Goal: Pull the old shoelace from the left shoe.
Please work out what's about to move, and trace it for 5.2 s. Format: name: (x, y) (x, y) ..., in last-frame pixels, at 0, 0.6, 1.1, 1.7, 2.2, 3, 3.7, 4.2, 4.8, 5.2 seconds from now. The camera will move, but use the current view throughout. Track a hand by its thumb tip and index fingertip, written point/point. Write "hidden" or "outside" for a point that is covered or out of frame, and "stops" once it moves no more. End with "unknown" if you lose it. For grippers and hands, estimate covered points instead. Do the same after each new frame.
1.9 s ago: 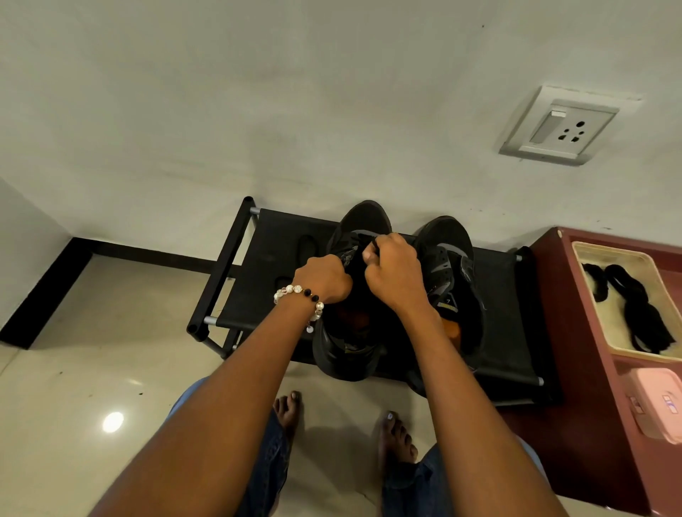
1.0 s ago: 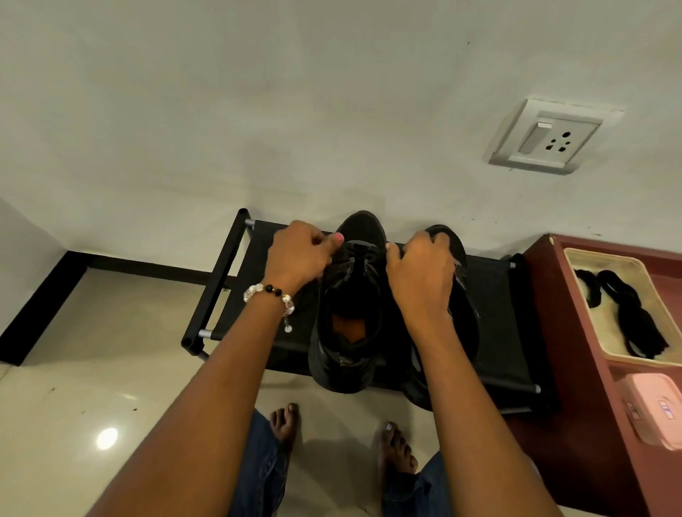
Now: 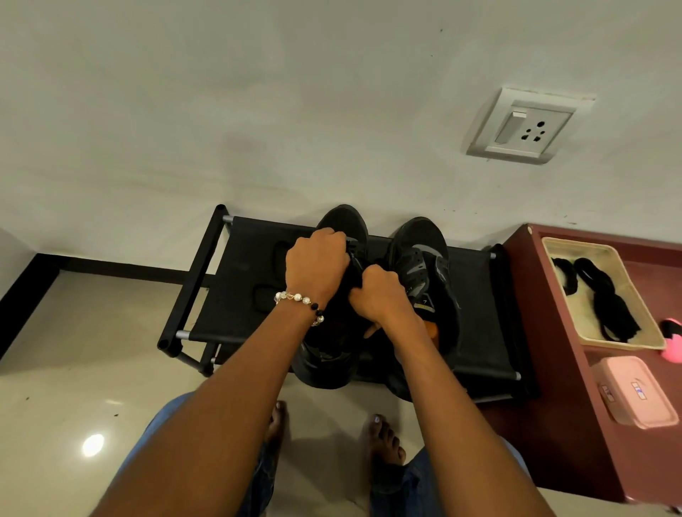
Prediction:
black shoelace: (345, 249) (346, 252) (321, 239) (343, 252) (312, 217) (333, 240) (345, 252) (311, 232) (343, 249) (346, 255)
left hand: (342, 239)/(336, 244) (347, 257)/(344, 248) (314, 223)/(315, 240) (342, 256)/(343, 252) (297, 192)/(307, 196) (327, 230)/(325, 249) (344, 253)/(344, 251) (305, 213)/(312, 222) (342, 242)/(331, 241) (348, 251)/(345, 254)

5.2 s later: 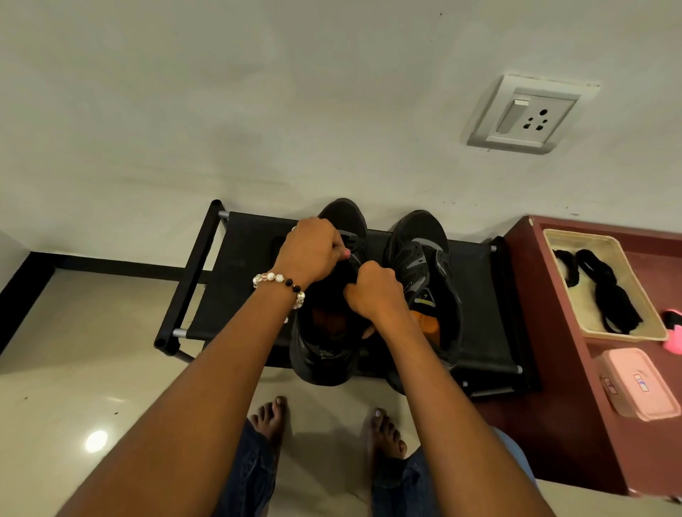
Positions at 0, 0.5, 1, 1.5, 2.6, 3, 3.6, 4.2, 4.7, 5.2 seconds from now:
black shoelace: (345, 249) (321, 244) (328, 246) (338, 252) (359, 224) (343, 241) (385, 222) (363, 238) (347, 246) (365, 234)
left hand: (346, 246)/(343, 249) (318, 234)/(332, 240) (324, 248)/(319, 239) (325, 278)/(310, 275) (314, 274)/(309, 282) stops
right hand: (349, 285)/(361, 288) (353, 284)/(362, 289) (344, 264)/(339, 232) (346, 251)/(349, 236) (366, 221)/(360, 222) (339, 235)/(342, 227) (392, 209)/(388, 207) (349, 235)/(344, 236) (341, 242)/(340, 238) (375, 226)/(367, 224)

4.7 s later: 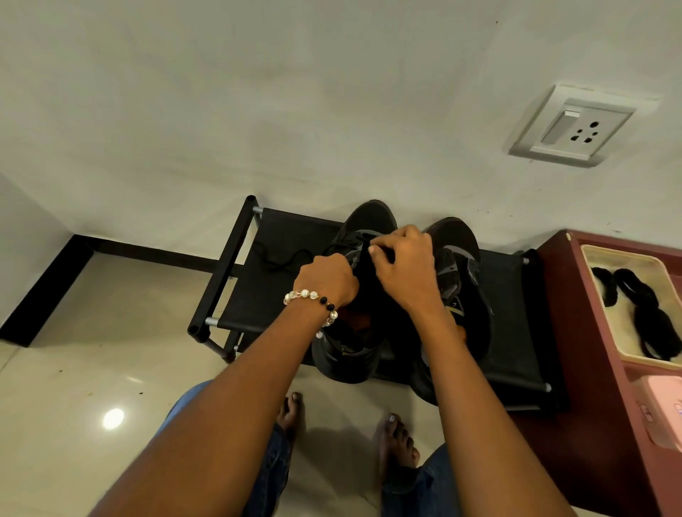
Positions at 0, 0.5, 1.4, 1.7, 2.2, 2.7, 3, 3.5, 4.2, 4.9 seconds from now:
black shoelace: (379, 248) (400, 238) (405, 254) (408, 241) (373, 245) (375, 241) (352, 236) (377, 244) (369, 227) (357, 233)
left hand: (346, 274)/(339, 283) (349, 275)/(340, 284) (348, 277)/(336, 284) (368, 249)/(340, 266) (373, 237)/(373, 232) (368, 228)/(362, 233) (341, 225)/(344, 236) (371, 236)/(366, 235) (371, 223)/(372, 212) (345, 209)/(340, 220)
right hand: (374, 245)/(372, 241) (410, 230)/(402, 228) (418, 241)/(406, 239) (410, 231)/(420, 224) (378, 285)/(388, 288) stops

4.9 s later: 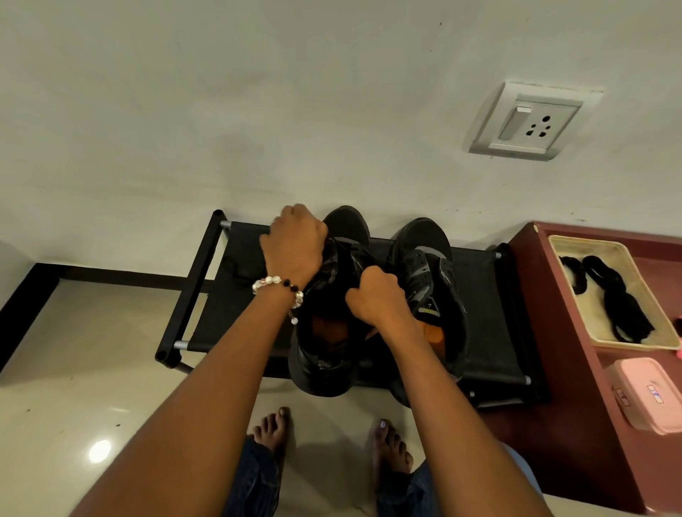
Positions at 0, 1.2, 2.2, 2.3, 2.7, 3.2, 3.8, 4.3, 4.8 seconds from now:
black shoelace: (326, 241) (322, 234) (351, 249) (346, 243) (305, 218) (347, 251) (317, 250) (338, 254) (336, 254)
left hand: (311, 218)/(307, 230) (318, 220)/(325, 234) (345, 246)/(351, 237) (343, 240)/(348, 231) (294, 206)/(300, 185) (346, 247)/(341, 242) (314, 229)/(317, 246) (341, 290)/(327, 270) (318, 283)/(310, 276)
right hand: (352, 292)/(361, 295) (352, 290)/(363, 294) (349, 289)/(359, 292) (350, 289)/(362, 294) (352, 291)/(362, 293) (347, 289)/(358, 290) (350, 291)/(361, 295) (350, 260)/(343, 234) (338, 266)/(343, 250)

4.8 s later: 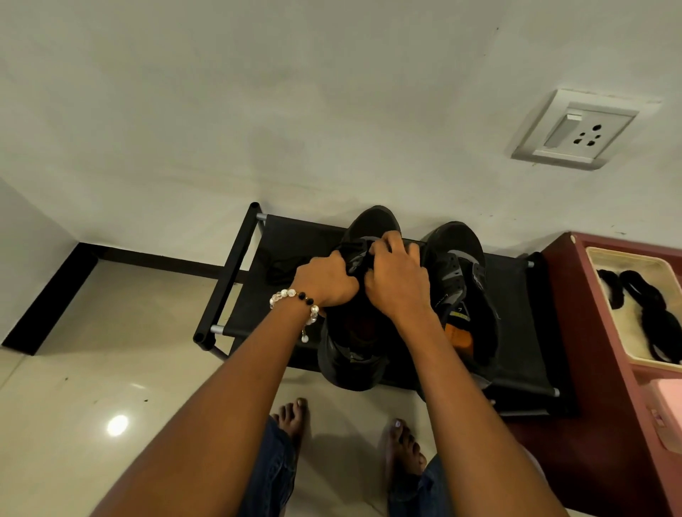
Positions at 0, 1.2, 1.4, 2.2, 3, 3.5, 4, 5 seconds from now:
black shoelace: (369, 252) (405, 244) (426, 238) (408, 229) (400, 234) (383, 248) (408, 229) (408, 238)
right hand: (370, 263)/(376, 248) (421, 239)/(410, 234) (431, 232)/(435, 225) (415, 227)/(411, 210) (401, 226)/(395, 218) (374, 251)/(380, 243) (411, 227)/(395, 222) (417, 230)/(404, 234)

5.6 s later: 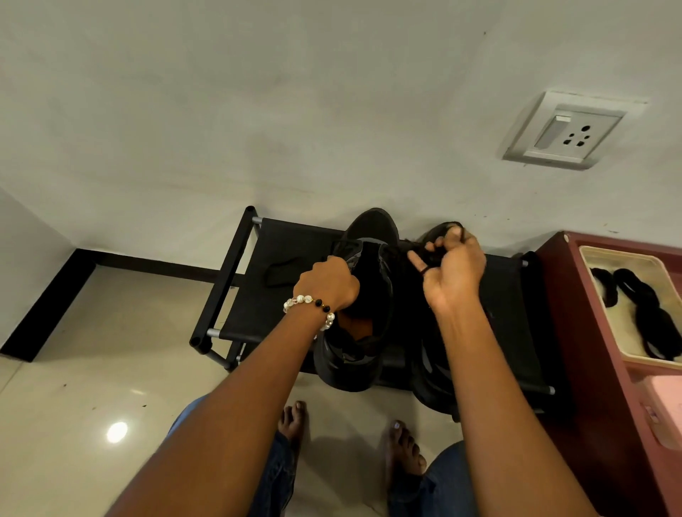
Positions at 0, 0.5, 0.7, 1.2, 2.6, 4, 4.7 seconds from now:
black shoelace: (436, 241) (381, 242) (376, 249) (387, 226) (434, 206) (393, 233) (395, 232)
left hand: (345, 276)/(336, 279) (347, 278)/(341, 282) (349, 279)/(341, 281) (353, 287)/(325, 250) (359, 282)/(328, 253) (354, 283)/(332, 270) (355, 283)/(326, 255)
right hand: (445, 230)/(442, 228) (380, 246)/(385, 228) (371, 280)/(371, 250) (389, 228)/(382, 224) (452, 189)/(450, 186) (381, 230)/(382, 223) (395, 228)/(384, 227)

